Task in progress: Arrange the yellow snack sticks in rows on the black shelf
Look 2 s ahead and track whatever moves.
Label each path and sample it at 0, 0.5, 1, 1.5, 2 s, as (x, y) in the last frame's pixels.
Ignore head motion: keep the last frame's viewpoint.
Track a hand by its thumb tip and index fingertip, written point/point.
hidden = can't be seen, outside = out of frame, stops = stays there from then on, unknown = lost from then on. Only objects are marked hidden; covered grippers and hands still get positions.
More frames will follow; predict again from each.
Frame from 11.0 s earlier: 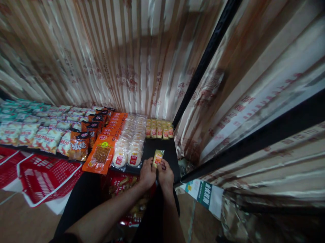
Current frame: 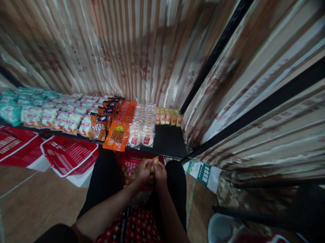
yellow snack packet with red label: (154, 164) (159, 161) (163, 156) (165, 150) (167, 143)
left hand: (150, 164)/(153, 162) (154, 166)/(156, 163) (159, 163)/(160, 159) (159, 155)/(162, 152) (163, 148)/(164, 145)
right hand: (153, 163)/(157, 162) (162, 160)/(163, 158) (162, 159)/(163, 156) (165, 154)/(167, 150) (168, 148)/(169, 143)

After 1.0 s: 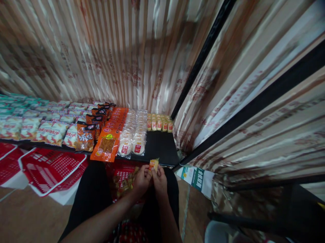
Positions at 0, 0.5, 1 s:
yellow snack packet with red label: (154, 165) (156, 158) (158, 150)
left hand: (150, 172)/(151, 168) (150, 164)/(153, 161) (153, 156)/(155, 153)
right hand: (153, 168)/(154, 164) (156, 163)/(158, 158) (159, 155)/(160, 150)

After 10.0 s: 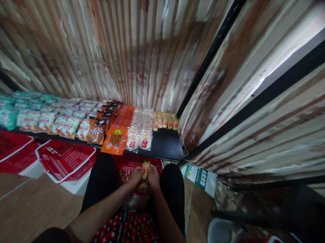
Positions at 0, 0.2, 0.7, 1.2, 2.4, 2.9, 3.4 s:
yellow snack packet with red label: (145, 169) (148, 168) (154, 163) (159, 153) (166, 133) (164, 128) (162, 125)
left hand: (145, 171)/(145, 172) (148, 169)/(147, 171) (153, 166)/(153, 165) (160, 154)/(159, 155) (165, 137)/(164, 135) (165, 131)/(163, 129) (168, 128)/(170, 125)
right hand: (149, 167)/(148, 166) (151, 167)/(151, 167) (159, 164)/(157, 164) (163, 157)/(163, 153) (168, 138)/(168, 135) (165, 133)/(166, 130) (164, 130)/(164, 128)

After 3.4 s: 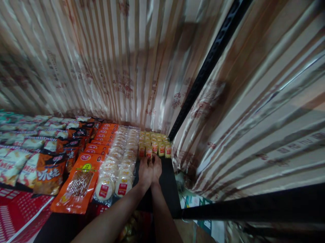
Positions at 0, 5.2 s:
left hand: (154, 163)/(158, 157) (107, 234)/(112, 221)
right hand: (152, 160)/(152, 155) (118, 235)/(119, 229)

